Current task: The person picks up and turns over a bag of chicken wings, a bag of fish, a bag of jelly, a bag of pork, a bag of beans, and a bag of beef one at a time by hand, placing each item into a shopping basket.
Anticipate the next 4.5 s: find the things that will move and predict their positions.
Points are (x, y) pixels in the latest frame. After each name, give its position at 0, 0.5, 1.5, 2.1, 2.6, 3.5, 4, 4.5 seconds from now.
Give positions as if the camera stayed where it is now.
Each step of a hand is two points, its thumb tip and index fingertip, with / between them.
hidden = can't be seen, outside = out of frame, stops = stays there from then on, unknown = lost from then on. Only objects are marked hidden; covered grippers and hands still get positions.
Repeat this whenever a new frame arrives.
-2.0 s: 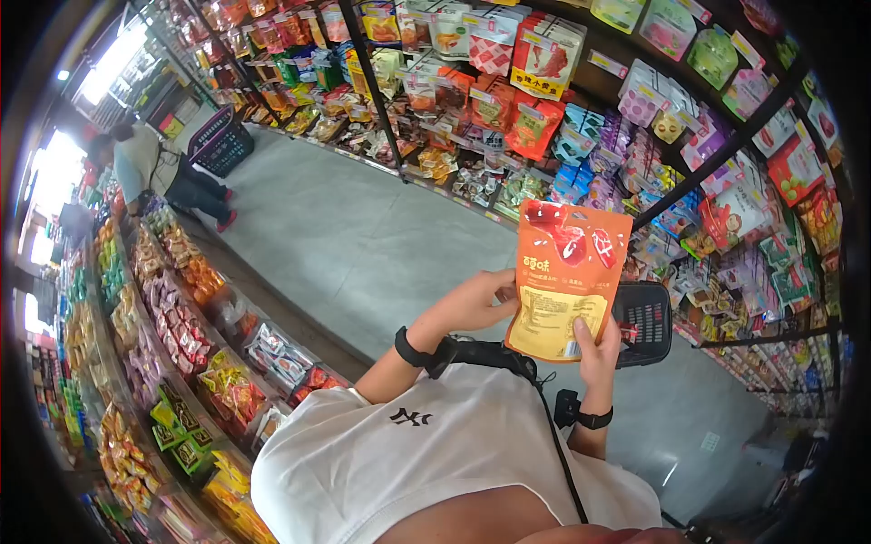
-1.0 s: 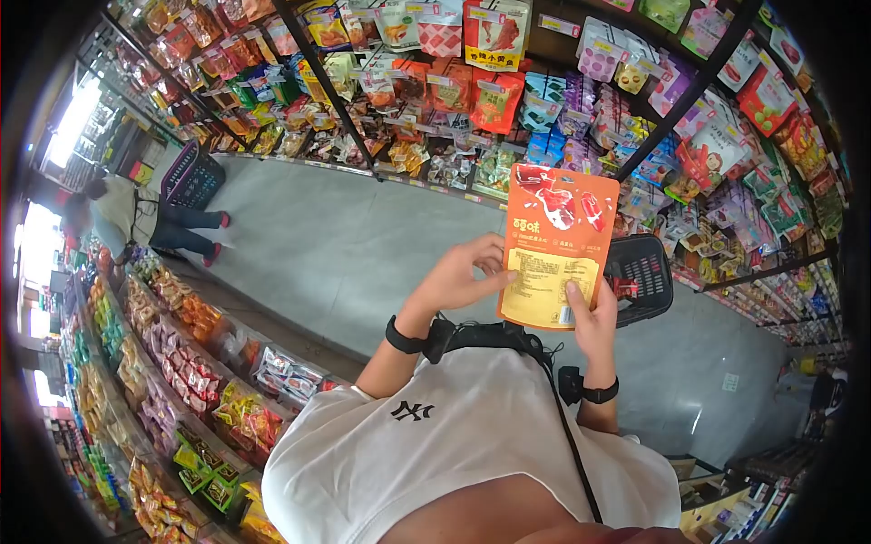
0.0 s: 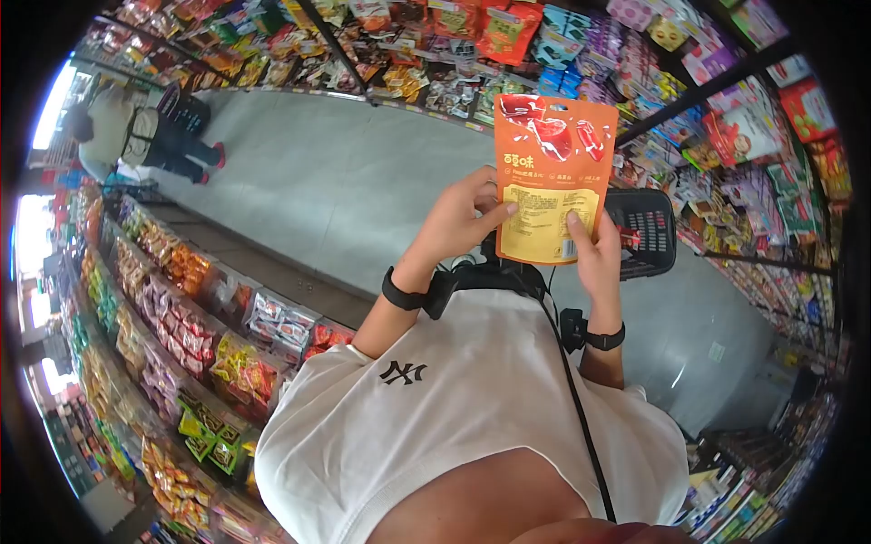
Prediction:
orange and yellow snack pouch: (551, 180) (563, 76) (475, 13) (455, 30) (475, 46) (451, 29) (451, 23) (450, 19)
left hand: (515, 206)/(512, 187) (537, 95)/(531, 81) (460, 19)/(463, 13) (433, 33)/(435, 30) (435, 12)/(435, 17) (426, 24)/(444, 21) (422, 26)/(437, 26) (418, 14)/(420, 20)
right hand: (571, 214)/(571, 203) (588, 105)/(584, 100) (469, 14)/(485, 6) (467, 25)/(474, 31) (481, 41)/(485, 46) (464, 28)/(463, 30) (464, 17)/(467, 30) (469, 31)/(473, 40)

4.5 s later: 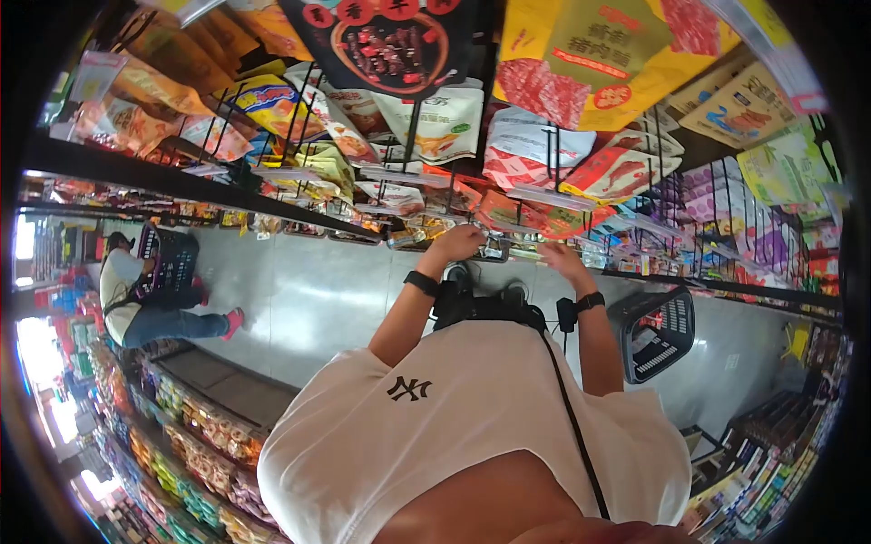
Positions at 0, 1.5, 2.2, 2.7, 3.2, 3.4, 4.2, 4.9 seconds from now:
left hand: (484, 241)/(483, 239) (677, 459)/(674, 460) (694, 481)/(691, 482) (715, 454)/(713, 450) (736, 429)/(733, 424) (738, 418)/(735, 414) (752, 414)/(749, 410) (753, 407)/(749, 403)
right hand: (540, 246)/(539, 245) (672, 486)/(670, 477) (681, 503)/(680, 497) (720, 470)/(718, 463) (745, 434)/(741, 428) (753, 420)/(748, 414) (765, 410)/(761, 404) (760, 403)/(757, 397)

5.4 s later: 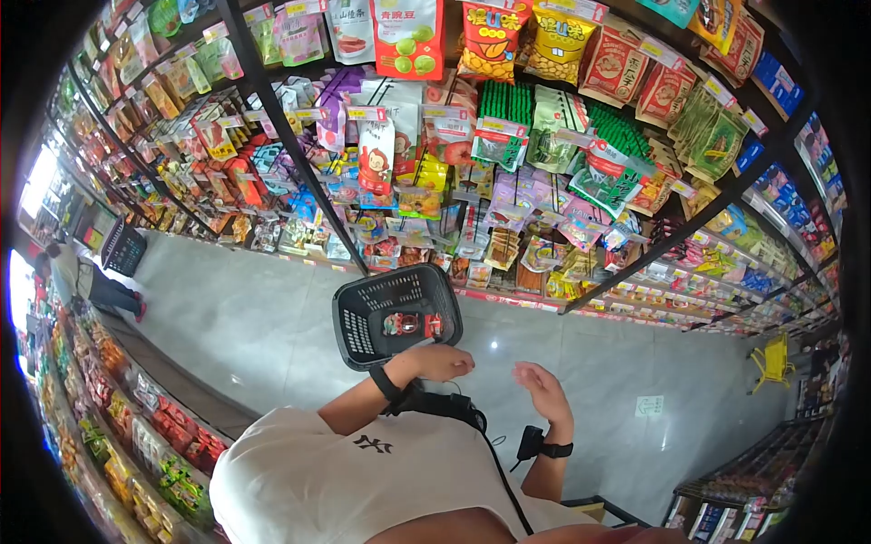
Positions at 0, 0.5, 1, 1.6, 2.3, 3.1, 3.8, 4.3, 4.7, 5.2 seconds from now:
red snack bag with cartoon face: (433, 325) (433, 325) (433, 325) (433, 325) (432, 322) (404, 278) (425, 369) (264, 367) (206, 362) (192, 301)
left hand: (467, 370)/(469, 369) (409, 338)/(415, 334) (336, 303)/(343, 301) (351, 347)/(354, 349) (356, 356)/(358, 358) (386, 316)/(395, 340) (425, 424)/(414, 397) (256, 426)/(250, 395) (207, 410)/(203, 390) (188, 344)/(177, 316)
right hand: (523, 373)/(517, 366) (466, 332)/(464, 327) (418, 295)/(415, 298) (425, 324)/(429, 321) (426, 332)/(433, 333) (414, 326)/(412, 307) (460, 405)/(453, 386) (272, 399)/(271, 380) (209, 385)/(211, 375) (197, 316)/(202, 312)

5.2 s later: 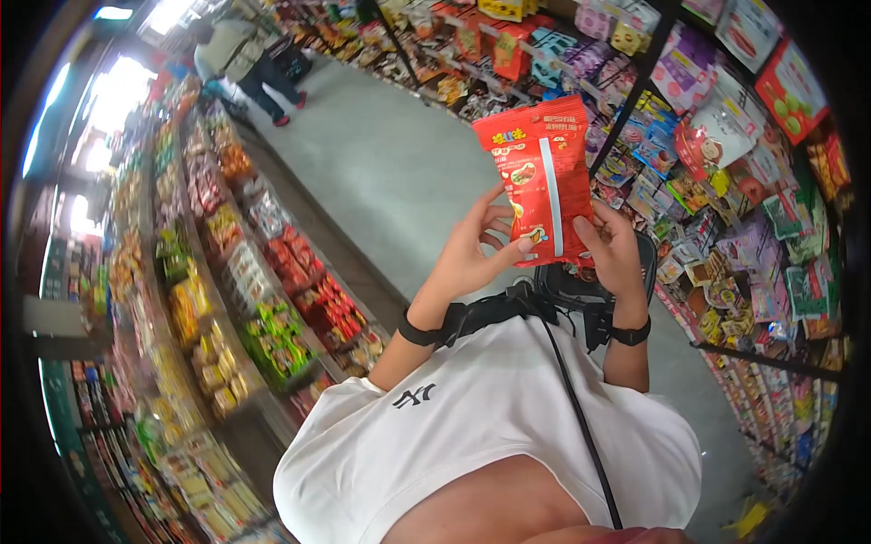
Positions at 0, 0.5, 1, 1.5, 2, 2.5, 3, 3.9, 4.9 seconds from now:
red snack bag with cartoon face: (542, 181) (601, 168) (596, 190) (557, 259) (597, 307) (702, 372) (741, 403) (777, 330) (836, 196)
left hand: (526, 242)/(505, 186) (594, 202)/(587, 167) (588, 223)/(581, 182) (543, 299)/(536, 263) (580, 347)/(577, 312) (681, 404)/(690, 371) (720, 444)/(731, 423) (764, 358)/(767, 322) unknown
right hand: (576, 218)/(565, 209) (631, 207)/(623, 191) (624, 233)/(619, 213) (583, 303)/(578, 283) (614, 357)/(611, 336) (705, 417)/(702, 400) (701, 459)/(717, 444) (783, 349)/(789, 334) unknown

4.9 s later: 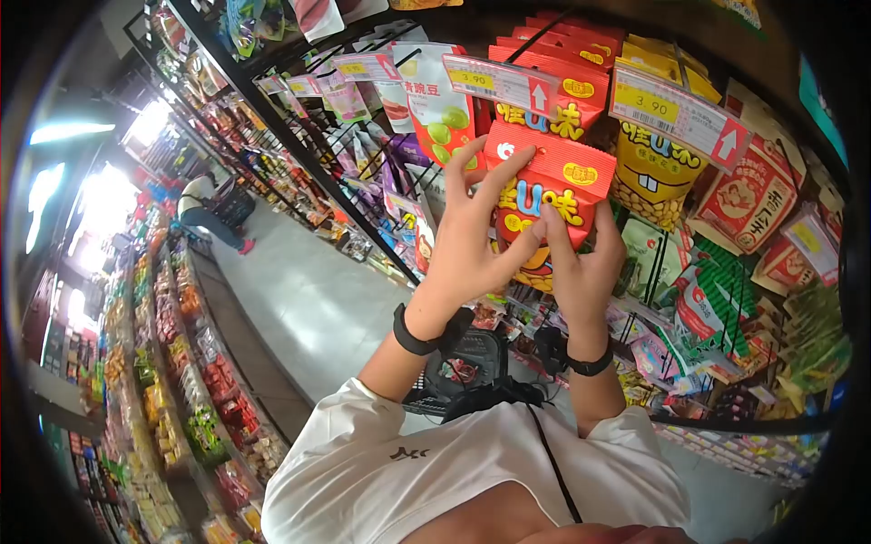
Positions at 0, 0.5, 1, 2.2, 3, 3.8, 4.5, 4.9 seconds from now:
red snack bag with cartoon face: (542, 204) (522, 176) (512, 159) (531, 154) (525, 155) (533, 177) (531, 206) (527, 193)
left hand: (540, 227)/(524, 153) (529, 182)/(497, 114) (522, 157)/(500, 102) (518, 135)/(512, 102) (515, 130)/(508, 103) (514, 142)/(493, 109) (526, 168)/(510, 152) (521, 145)/(510, 141)
right hand: (547, 207)/(568, 190) (544, 177)/(565, 162) (542, 150)/(557, 133) (541, 136)/(558, 129) (535, 88)/(556, 81) (538, 120)/(543, 110) (544, 147)/(545, 141) (540, 128)/(541, 125)

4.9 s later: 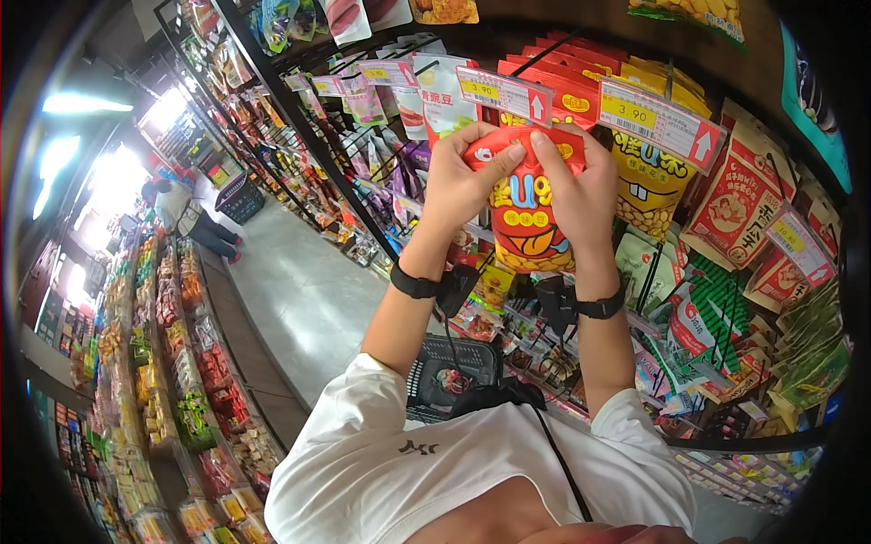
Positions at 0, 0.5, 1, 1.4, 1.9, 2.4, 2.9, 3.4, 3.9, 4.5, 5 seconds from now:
red snack bag with cartoon face: (527, 197) (526, 179) (525, 173) (528, 167) (525, 168) (529, 161) (528, 157) (523, 167) (545, 165) stops
left hand: (521, 150)/(512, 146) (513, 119)/(515, 110) (508, 112)/(508, 104) (508, 106)/(507, 100) (516, 108)/(510, 89) (512, 103)/(506, 72) (515, 102)/(506, 70) (521, 124)/(477, 89) (408, 291)/(409, 276) (353, 382)/(360, 375) (364, 431)/(372, 426)
right hand: (539, 135)/(541, 134) (542, 119)/(549, 109) (536, 103)/(547, 98) (536, 100)/(551, 89) (545, 99)/(562, 86) (545, 95)/(563, 84) (538, 95)/(560, 69) (533, 159)/(567, 107) (522, 300)/(522, 293) (410, 401)/(407, 392) (424, 474)/(427, 463)

